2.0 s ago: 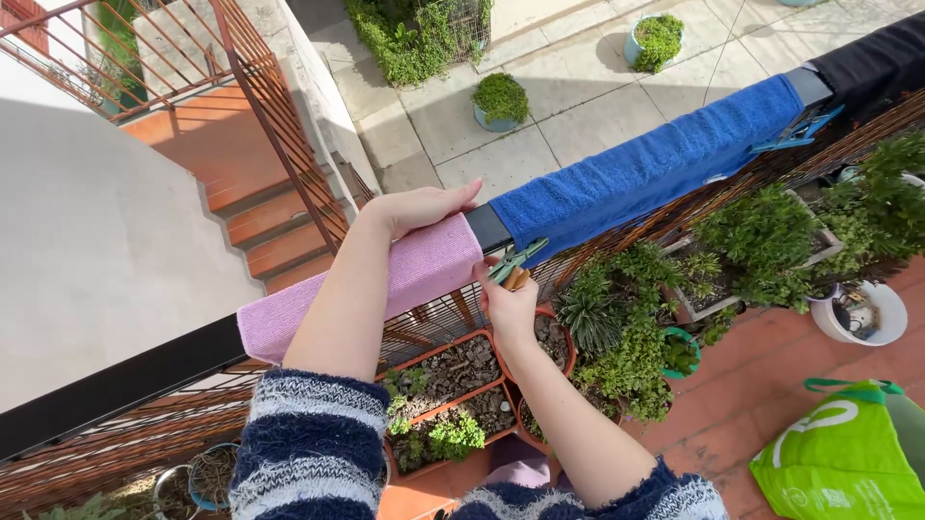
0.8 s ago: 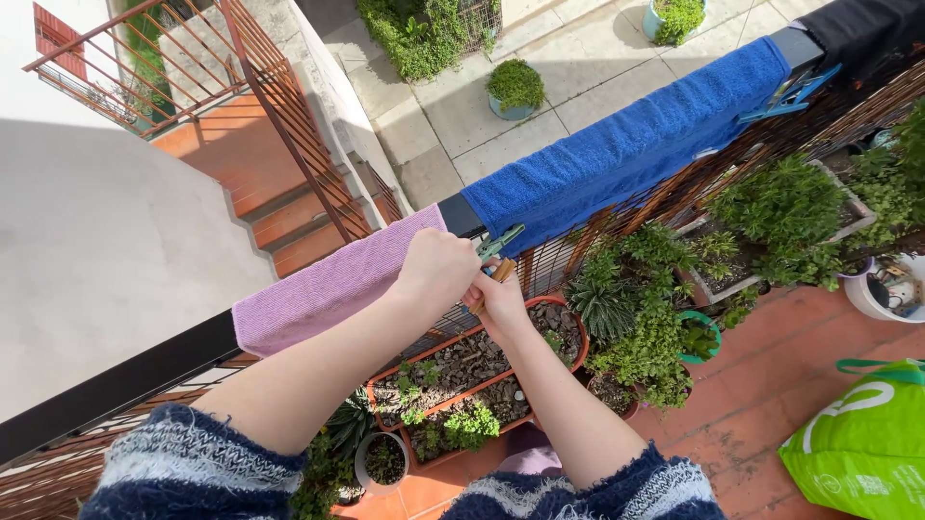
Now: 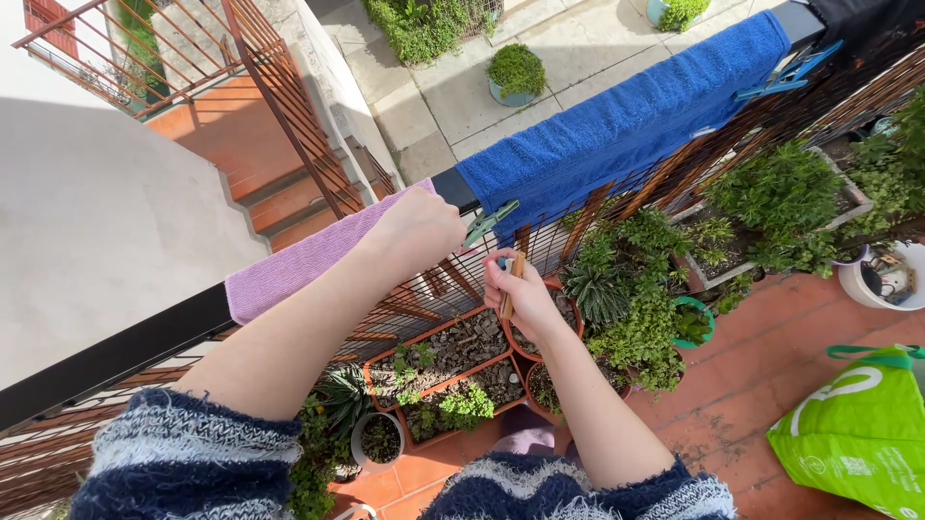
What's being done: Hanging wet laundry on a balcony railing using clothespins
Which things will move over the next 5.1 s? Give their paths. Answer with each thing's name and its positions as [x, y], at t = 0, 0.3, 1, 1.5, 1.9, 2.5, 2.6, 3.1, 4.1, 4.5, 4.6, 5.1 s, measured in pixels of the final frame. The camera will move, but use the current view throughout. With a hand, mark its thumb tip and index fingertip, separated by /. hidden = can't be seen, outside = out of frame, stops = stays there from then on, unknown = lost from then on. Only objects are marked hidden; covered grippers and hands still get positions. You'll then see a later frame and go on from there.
pink cloth: [327, 254] [327, 253] [327, 252] [327, 254] [328, 255] [327, 254] [326, 255] [327, 255] [331, 257] [348, 264] [348, 264] [336, 260]
wooden clothespin: [513, 283] [514, 280] [515, 271] [518, 276] [517, 283] [539, 275] [536, 277] [535, 251] [511, 252] [529, 315] [532, 311] [406, 249]
blue clothespin: [502, 264] [492, 268] [503, 259] [487, 262] [484, 264] [495, 286] [485, 277] [477, 248] [464, 249] stops
left hand: [437, 227]/[431, 248] [441, 228]/[433, 245] [445, 229]/[432, 241] [438, 228]/[429, 245] [438, 227]/[430, 246] [439, 229]/[429, 245] [439, 229]/[429, 245] [443, 230]/[431, 246] [441, 230]/[437, 247] [283, 218]/[288, 203] [230, 234]/[236, 226] [253, 276]/[255, 264]
right hand: [491, 264]/[484, 260] [487, 280]/[484, 269] [495, 271]/[490, 263] [491, 274]/[495, 262] [489, 278]/[493, 261] [511, 280]/[507, 267] [508, 279]/[502, 264] [507, 244]/[503, 236] [483, 242]/[482, 233] [505, 306]/[498, 310] [511, 303]/[493, 298] [407, 253]/[363, 235]

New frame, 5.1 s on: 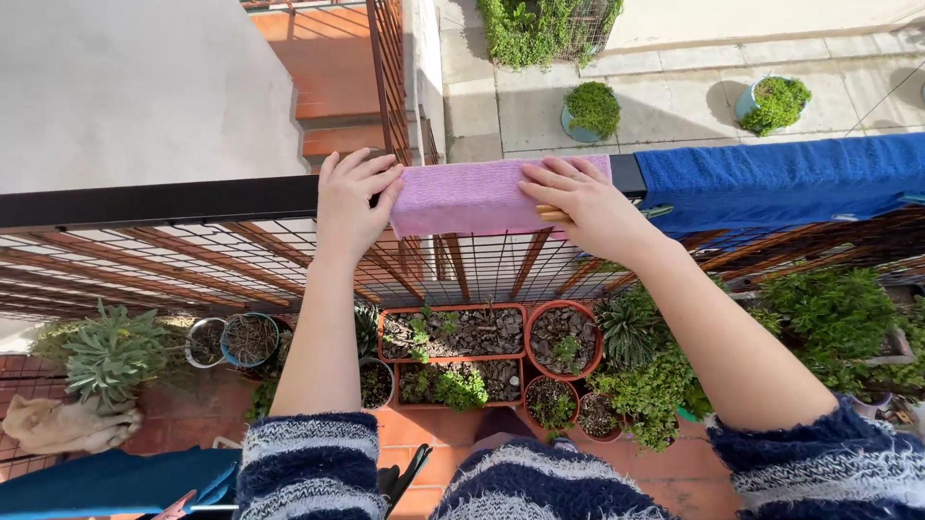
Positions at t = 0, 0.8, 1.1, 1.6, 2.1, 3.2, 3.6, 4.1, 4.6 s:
pink cloth: [496, 196] [494, 198] [491, 191] [487, 188] [489, 193] [506, 192] [518, 193] stops
wooden clothespin: [554, 214] [413, 140] [419, 146] [419, 139] [420, 141] [429, 102] [396, 234] [425, 233] [425, 231]
left hand: [400, 181]/[404, 172] [414, 223]/[403, 226] [423, 221]/[409, 221] [422, 220]/[416, 223] [419, 220]/[422, 220] [426, 222]/[407, 242] [404, 247]/[403, 262] [391, 232]/[404, 238] [392, 238]/[400, 241]
right hand: [552, 218]/[522, 185] [413, 163]/[399, 167] [423, 174]/[412, 180] [413, 168]/[411, 170] [408, 168]/[410, 178] [426, 84]/[422, 95] [369, 262]/[369, 259] [383, 251]/[380, 245] [389, 248]/[386, 243]

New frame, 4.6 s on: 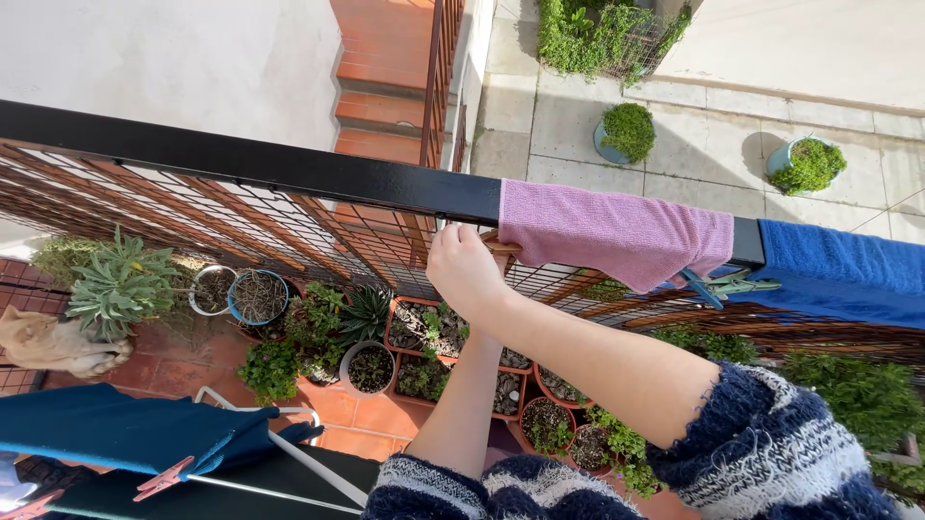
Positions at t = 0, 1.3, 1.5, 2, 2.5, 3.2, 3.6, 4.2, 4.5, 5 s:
wooden clothespin: [499, 246] [486, 260] [486, 260] [486, 260] [486, 260] [486, 260] hidden hidden hidden hidden
left hand: [461, 245]/[470, 250] [479, 283]/[457, 292] [555, 267]/[565, 248] [610, 252]/[619, 224] [633, 256]/[638, 226] [554, 504]/[550, 503] outside outside outside outside
right hand: [454, 255]/[452, 249] [541, 275]/[514, 263] [754, 262]/[743, 261] [763, 350]/[758, 349] [726, 472]/[721, 467] outside outside outside outside outside

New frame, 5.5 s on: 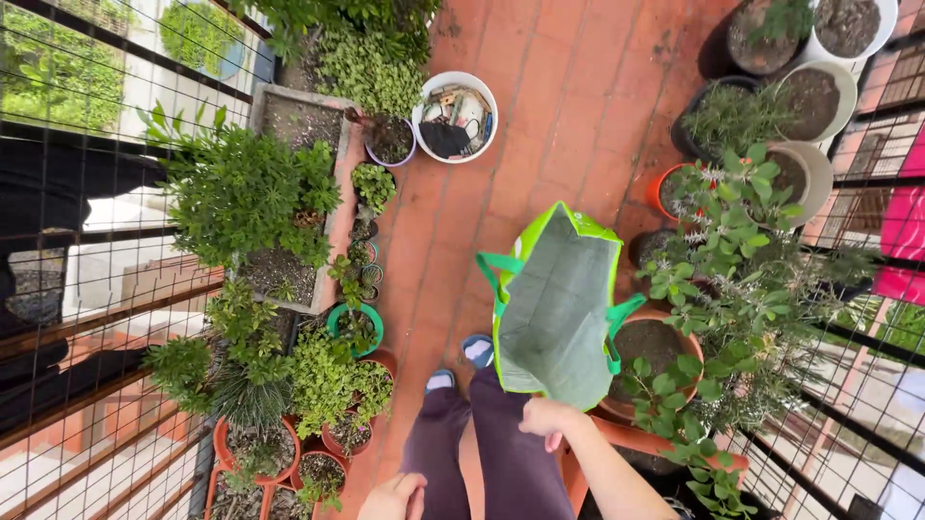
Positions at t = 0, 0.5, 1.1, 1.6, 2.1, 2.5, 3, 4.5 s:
green shopping bag: [556, 306] [577, 362] stops
white bucket of clothespins: [454, 117] [454, 117] [460, 122] [483, 122] [398, 300] [321, 433] outside outside
left hand: [419, 488]/[424, 481] [366, 308]/[369, 302] [362, 238]/[370, 238] [416, 244]/[406, 229] [409, 374]/[388, 310] [377, 481]/[341, 403] outside/[316, 456] outside/[268, 480]
right hand: [524, 424]/[537, 434] [497, 209]/[498, 205] [488, 171]/[490, 172] [539, 185]/[543, 182] [538, 309]/[552, 268] [404, 340]/[417, 320] [376, 410]/[390, 391] [346, 431]/[341, 430]

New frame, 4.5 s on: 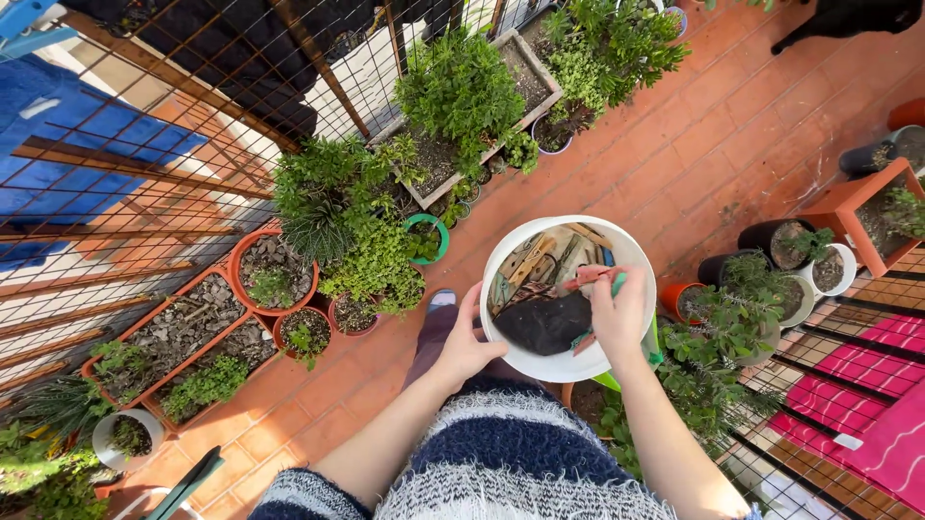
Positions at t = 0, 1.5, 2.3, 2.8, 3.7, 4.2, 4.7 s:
white bucket of clothespins: [567, 298] [368, 340] [249, 494] [275, 402] [568, 118] [547, 58] [531, 57]
bunch of green and pink clothespins: [603, 280] [407, 381] outside [292, 390] [639, 119] [588, 60] [562, 77]
left hand: [504, 351]/[481, 283] [311, 475]/[268, 429] outside outside/[192, 497] [497, 235]/[491, 224] unknown
right hand: [603, 279]/[603, 276] [414, 388]/[403, 380] outside [258, 406]/[253, 395] [630, 128]/[634, 122] [590, 59]/[595, 55] [565, 59]/[568, 58]

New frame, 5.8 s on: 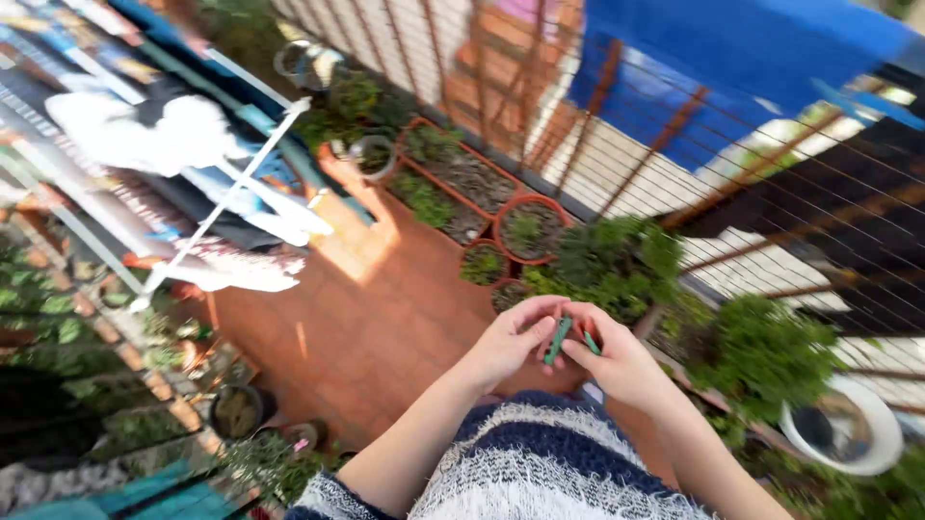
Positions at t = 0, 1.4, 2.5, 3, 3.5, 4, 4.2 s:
bunch of green and pink clothespins: [567, 338] [282, 77] [415, 27] [464, 24] outside hidden hidden
small black sock: hidden [146, 99] [394, 9] [431, 15] outside [435, 168] [492, 106]
left hand: [556, 318]/[568, 301] [180, 112]/[162, 109] outside outside outside [423, 164]/[427, 167] [469, 104]/[473, 104]
right hand: [562, 349]/[558, 314] [265, 77]/[270, 75] outside [454, 24]/[460, 25] outside [440, 167]/[444, 171] [495, 130]/[501, 130]

